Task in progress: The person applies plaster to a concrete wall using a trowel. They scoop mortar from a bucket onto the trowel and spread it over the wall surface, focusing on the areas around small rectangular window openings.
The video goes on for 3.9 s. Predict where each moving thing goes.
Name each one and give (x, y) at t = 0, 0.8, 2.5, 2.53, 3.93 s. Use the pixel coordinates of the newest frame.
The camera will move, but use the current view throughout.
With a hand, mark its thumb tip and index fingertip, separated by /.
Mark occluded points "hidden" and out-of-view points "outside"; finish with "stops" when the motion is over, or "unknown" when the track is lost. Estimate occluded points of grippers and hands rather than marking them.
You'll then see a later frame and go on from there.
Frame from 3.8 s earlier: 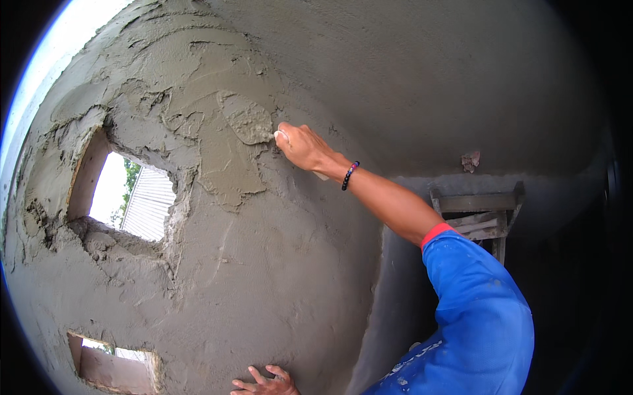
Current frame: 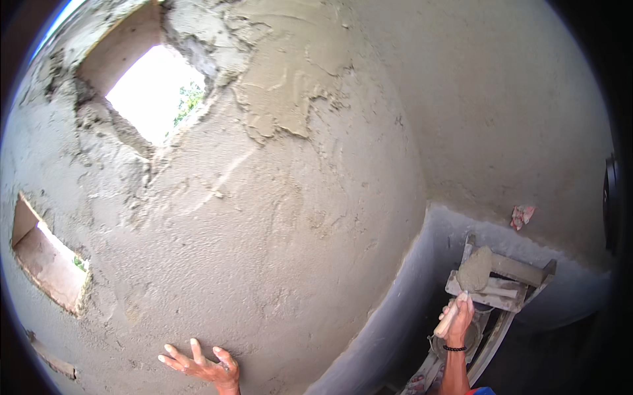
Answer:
wooden-handled trowel: (467, 290) outside (169, 16) (169, 10) (312, 11)
left hand: (210, 349)/(189, 339) (227, 341)/(208, 331) unknown
right hand: (463, 297)/(460, 292) outside outside outside (315, 7)/(322, 23)

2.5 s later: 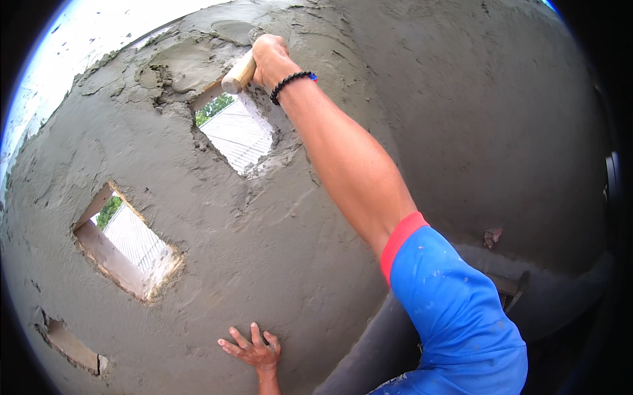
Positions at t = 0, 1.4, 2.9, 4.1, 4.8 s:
wooden-handled trowel: (247, 63) (350, 88) (383, 181) (346, 168) (362, 78)
right hand: (266, 42)/(257, 51) (352, 86)/(355, 98) (384, 178)/(382, 189) (352, 169)/(355, 180) (364, 79)/(366, 90)

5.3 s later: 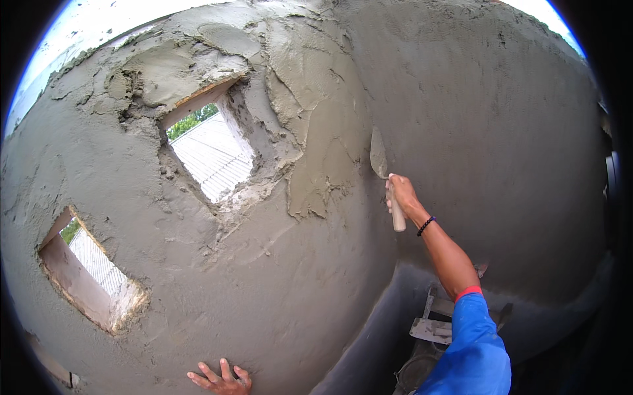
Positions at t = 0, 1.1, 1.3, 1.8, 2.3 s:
wooden-handled trowel: (387, 178) (386, 165) (365, 72) (309, 58) (339, 180)
right hand: (390, 175)/(389, 186) (390, 157)/(388, 168) (369, 71)/(368, 82) (314, 55)/(320, 68) (346, 177)/(352, 189)

